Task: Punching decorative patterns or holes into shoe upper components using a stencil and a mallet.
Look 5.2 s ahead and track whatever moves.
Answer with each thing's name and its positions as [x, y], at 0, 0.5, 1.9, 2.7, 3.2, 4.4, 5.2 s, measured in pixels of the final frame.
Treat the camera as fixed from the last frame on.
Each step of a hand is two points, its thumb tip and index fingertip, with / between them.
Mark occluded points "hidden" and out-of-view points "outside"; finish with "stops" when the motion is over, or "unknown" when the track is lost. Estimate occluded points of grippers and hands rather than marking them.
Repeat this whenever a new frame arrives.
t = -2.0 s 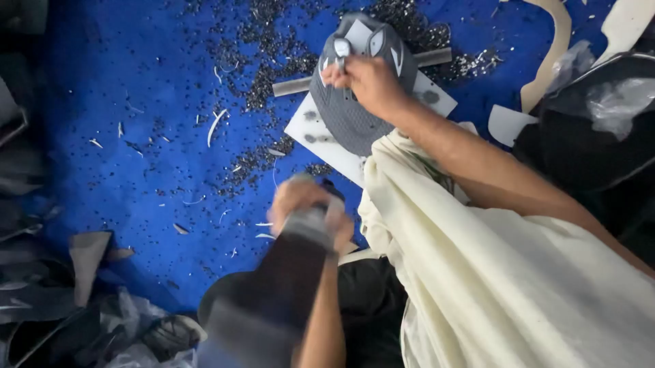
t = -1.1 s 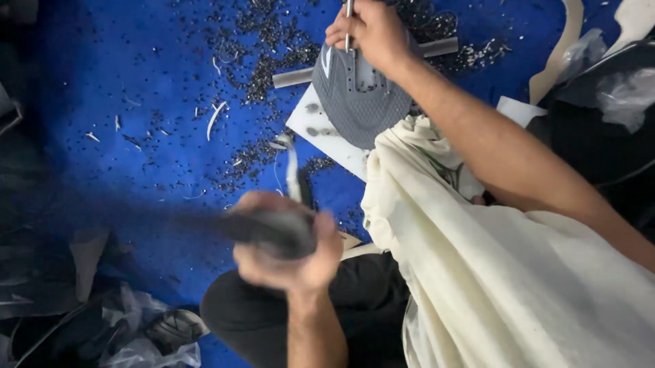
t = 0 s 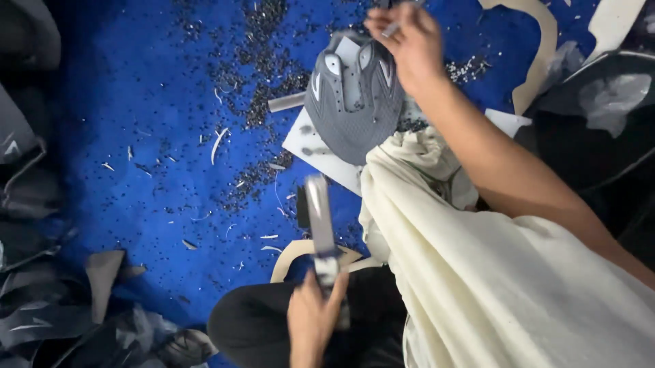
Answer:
thin metal hole punch: [395, 25] [461, 99] hidden [391, 111] [364, 71] [361, 82] [372, 42]
flat metal bar mallet with wrapped handle: [324, 245] [342, 265] [342, 265] [342, 265] [335, 243] [291, 291] [327, 151]
grey shoe upper with white marks: [354, 97] [365, 58] hidden hidden hidden hidden hidden
grey shoe upper with white marks: hidden hidden outside [352, 96] stops
left hand: [341, 275]/[322, 275] [330, 41]/[314, 34] outside [357, 187]/[360, 159] [361, 267]/[323, 239] [357, 214]/[315, 201] [363, 187]/[337, 178]
right hand: [409, 6]/[396, 12] [459, 98]/[443, 91] outside [395, 109]/[379, 101] [359, 75]/[356, 78] [357, 83]/[349, 80] [361, 43]/[359, 47]

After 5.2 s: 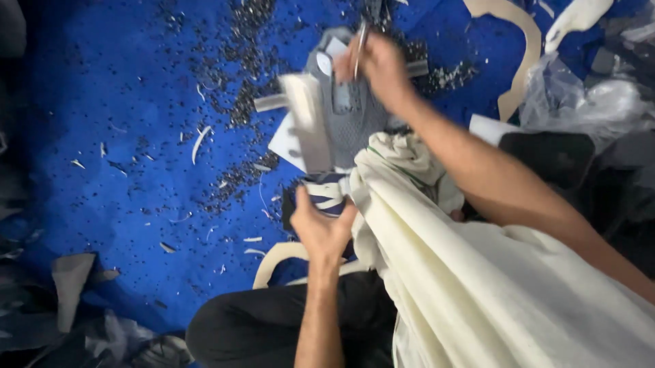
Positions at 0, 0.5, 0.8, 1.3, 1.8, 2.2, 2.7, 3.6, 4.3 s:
thin metal hole punch: [360, 49] [357, 52] [358, 29] [376, 9] [326, 83] [327, 47] [327, 48] [325, 50] [321, 40]
flat metal bar mallet with wrapped handle: [315, 158] [327, 150] [227, 235] [282, 165] outside [227, 184] [290, 156] hidden hidden
left hand: [350, 195]/[324, 185] [350, 187]/[324, 177] [315, 210]/[249, 222] [335, 202]/[309, 198] [297, 320]/[254, 310] [321, 212]/[293, 210] [320, 200]/[305, 194] [319, 207]/[279, 206] [313, 183]/[277, 177]
right hand: [350, 50]/[347, 54] [354, 47]/[349, 47] [350, 31]/[348, 34] [366, 12]/[359, 17] [320, 91]/[316, 93] [321, 53]/[315, 57] [331, 97]/[321, 95] [321, 54]/[315, 55] [322, 45]/[313, 43]

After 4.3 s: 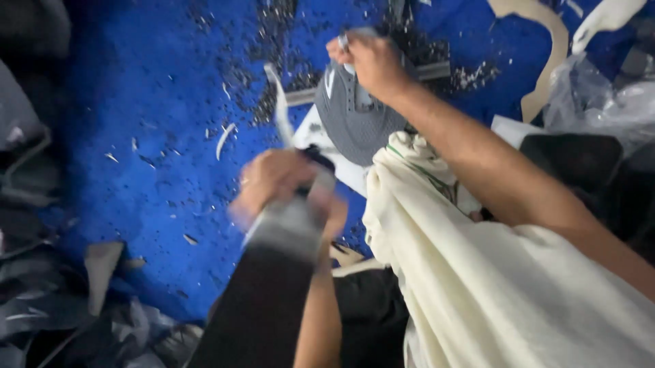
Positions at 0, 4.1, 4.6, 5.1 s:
thin metal hole punch: [344, 45] outside outside hidden
flat metal bar mallet with wrapped handle: [274, 271] [340, 285] stops
green shoe upper with black lining: hidden outside outside [599, 185]
left hand: [335, 180]/[302, 174] [351, 266]/[328, 227] [354, 278]/[354, 249] [333, 292]/[318, 260]
right hand: [345, 49]/[336, 48] outside outside [632, 274]/[642, 261]

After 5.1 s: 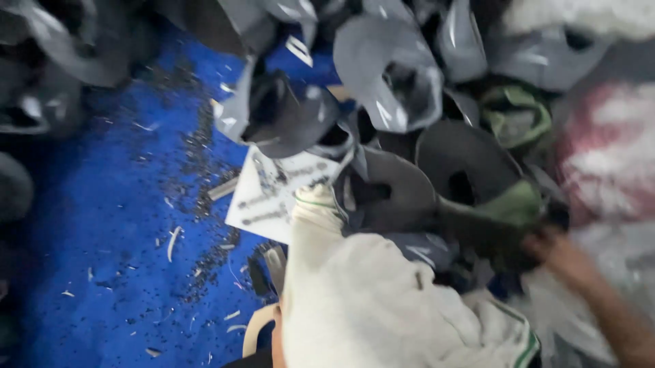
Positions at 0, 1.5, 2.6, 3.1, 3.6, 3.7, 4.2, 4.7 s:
thin metal hole punch: hidden hidden hidden hidden [319, 67] [300, 70] [221, 81] [254, 90]
grey shoe upper with white marks: [420, 250] [420, 250] [230, 283] [246, 292] [250, 297] [248, 301] [256, 308] [256, 306]
green shoe upper with black lining: [481, 189] [432, 146] [269, 93] [269, 93] [269, 93] [268, 96] [201, 99] hidden
grey shoe upper with black lining: [387, 192] [387, 192] [367, 187] hidden hidden hidden hidden hidden
left hand: [310, 361]/[287, 332] [303, 244]/[303, 232] [235, 301]/[238, 292] [258, 300]/[249, 295] [261, 301]/[251, 297] [262, 302]/[254, 299] [269, 300]/[268, 299] [267, 296]/[258, 291]
right hand: [528, 243]/[533, 231] [449, 205]/[450, 186] [427, 220]/[398, 214] unknown

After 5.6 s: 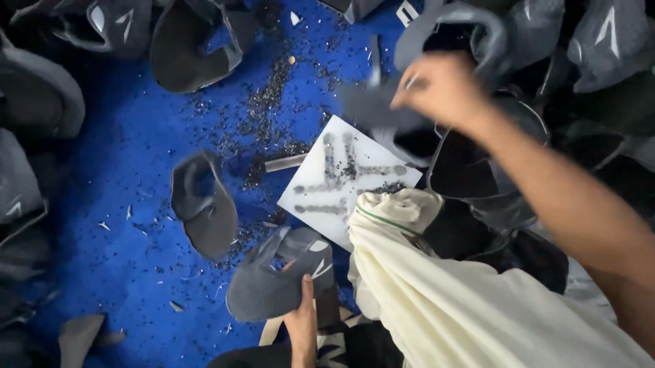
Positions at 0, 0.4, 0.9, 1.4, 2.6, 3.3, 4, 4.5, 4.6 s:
thin metal hole punch: [412, 82] [413, 105] [412, 136] hidden hidden [349, 152] [354, 157] [347, 140] [347, 150]
flat metal bar mallet with wrapped handle: [330, 332] [330, 332] [330, 332] [330, 332] [330, 332] [330, 325] [341, 211] [266, 367] [287, 340]
grey shoe upper with white marks: [279, 274] [282, 233] [314, 198] [334, 154] [335, 162] stops
grey shoe upper with black lining: [387, 104] [353, 94] stops
left hand: [307, 275]/[298, 262] [313, 248]/[292, 221] [340, 219]/[336, 208] [372, 205]/[339, 172] [336, 215]/[344, 191] [343, 341]/[311, 315] [356, 245]/[337, 244] [335, 300]/[295, 285] [342, 270]/[311, 258]
right hand: [397, 113]/[406, 98] [411, 105]/[402, 98] [412, 149]/[422, 111] [359, 190]/[356, 153] [382, 188]/[364, 163] [343, 154]/[342, 154] [352, 158]/[342, 156] [345, 144]/[341, 147] [346, 151]/[334, 150]

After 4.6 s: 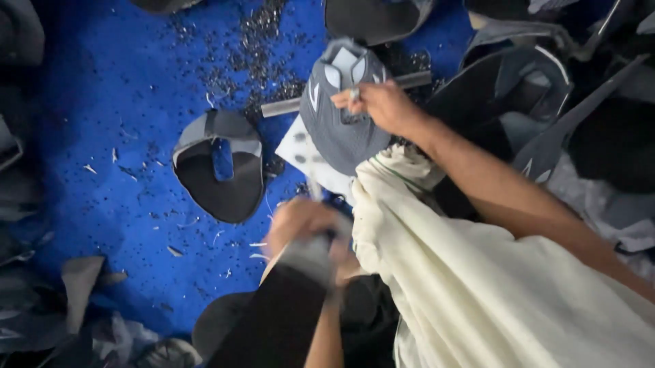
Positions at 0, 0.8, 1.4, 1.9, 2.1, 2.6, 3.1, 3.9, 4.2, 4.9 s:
thin metal hole punch: [355, 97] [368, 42] [367, 38] [366, 45] [358, 49] [332, 109] [333, 86] [339, 50] [338, 48] [336, 42]
flat metal bar mallet with wrapped handle: hidden [312, 149] [306, 159] [329, 144] [288, 183] [266, 299] [248, 322] [303, 160] [317, 147] [310, 133]
left hand: [346, 237]/[312, 222] [351, 198]/[330, 192] [346, 204]/[324, 201] [352, 186]/[329, 180] [328, 214]/[311, 213] [338, 244]/[310, 233] [322, 258]/[279, 243] [339, 197]/[316, 192] [339, 187]/[313, 183] [335, 185]/[315, 178]
right hand: [353, 99]/[340, 97] [356, 58]/[357, 65] [363, 30]/[358, 39] [364, 44]/[355, 47] [345, 57]/[346, 55] [333, 110]/[322, 106] [329, 90]/[321, 90] [327, 63]/[326, 68] [334, 84]/[322, 75] [341, 52]/[330, 43]

